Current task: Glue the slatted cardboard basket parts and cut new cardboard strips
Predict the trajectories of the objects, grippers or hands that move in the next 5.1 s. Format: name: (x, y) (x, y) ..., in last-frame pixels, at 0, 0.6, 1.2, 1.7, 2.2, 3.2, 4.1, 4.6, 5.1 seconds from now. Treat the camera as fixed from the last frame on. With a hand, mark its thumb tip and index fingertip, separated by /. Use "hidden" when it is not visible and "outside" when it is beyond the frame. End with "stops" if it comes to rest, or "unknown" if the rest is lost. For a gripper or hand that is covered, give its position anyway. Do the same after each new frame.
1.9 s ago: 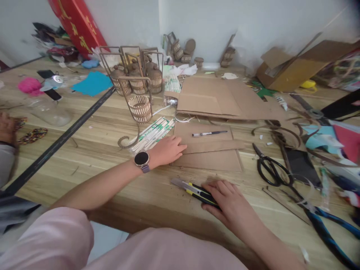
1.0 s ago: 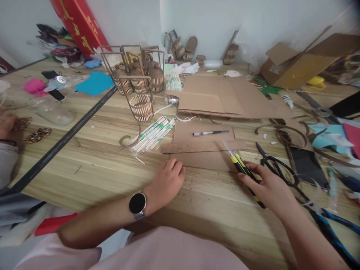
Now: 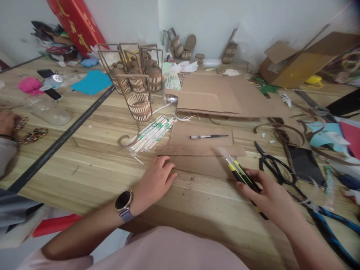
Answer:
yellow and black utility knife: (243, 179) (229, 176) (238, 176) (282, 197) (311, 204) (235, 185) (212, 174) stops
left hand: (173, 172)/(174, 168) (185, 164)/(183, 166) (190, 174)/(188, 176) (209, 244)/(209, 195) unknown
right hand: (236, 180)/(243, 175) (224, 170)/(223, 174) (232, 174)/(230, 168) (269, 193)/(266, 190) (293, 203)/(289, 195) (223, 175)/(226, 182) (210, 175)/(213, 175) stops

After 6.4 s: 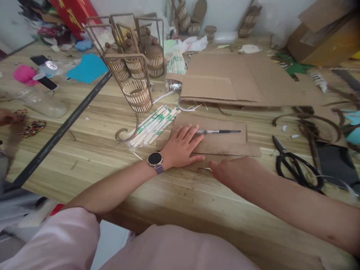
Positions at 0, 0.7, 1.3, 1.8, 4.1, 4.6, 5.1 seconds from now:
yellow and black utility knife: (210, 170) (214, 172) (217, 173) (223, 175) (268, 185) (275, 184) (283, 183)
right hand: (228, 172)/(220, 172) (231, 172)/(221, 173) (234, 174)/(226, 175) (239, 175)/(232, 176) (278, 184)/(263, 183) unknown

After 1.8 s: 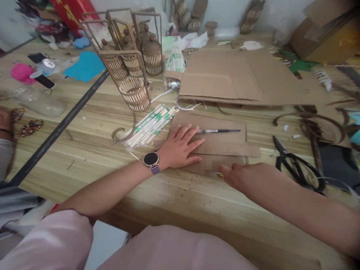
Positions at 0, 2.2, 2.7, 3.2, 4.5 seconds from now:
yellow and black utility knife: (222, 175) (267, 186) (274, 185) (282, 185) (216, 172)
right hand: (238, 176)/(230, 177) (278, 185)/(262, 184) unknown

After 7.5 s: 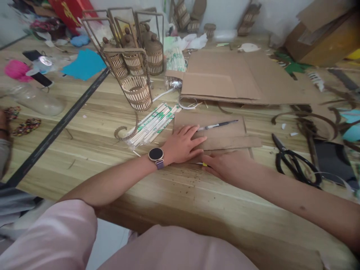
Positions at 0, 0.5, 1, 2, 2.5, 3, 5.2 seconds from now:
yellow and black utility knife: (205, 165) (204, 164) (199, 163) (211, 165) hidden hidden (220, 167)
right hand: (206, 166)/(208, 165) (209, 162)/(210, 164) (221, 164)/(205, 163) (224, 162)/(217, 166) unknown

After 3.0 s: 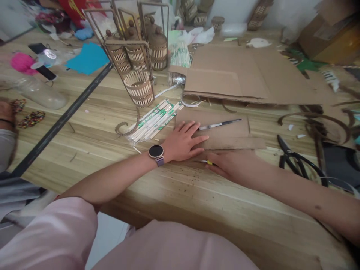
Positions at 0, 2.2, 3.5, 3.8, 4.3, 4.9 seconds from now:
yellow and black utility knife: hidden (220, 167) (192, 161) (188, 159) (192, 161) (226, 163)

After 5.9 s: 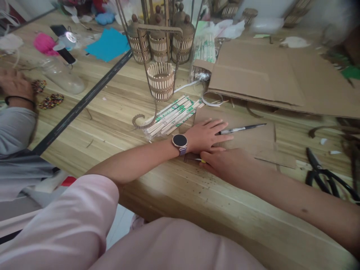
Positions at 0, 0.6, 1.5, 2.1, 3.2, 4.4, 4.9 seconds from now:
yellow and black utility knife: (203, 160) (199, 160) (201, 161) (213, 162) (210, 163) hidden (217, 166)
right hand: (205, 160)/(210, 164) (218, 160)/(212, 165) (225, 160)/(214, 165) (214, 163)/(218, 160) (217, 162)/(218, 165) unknown

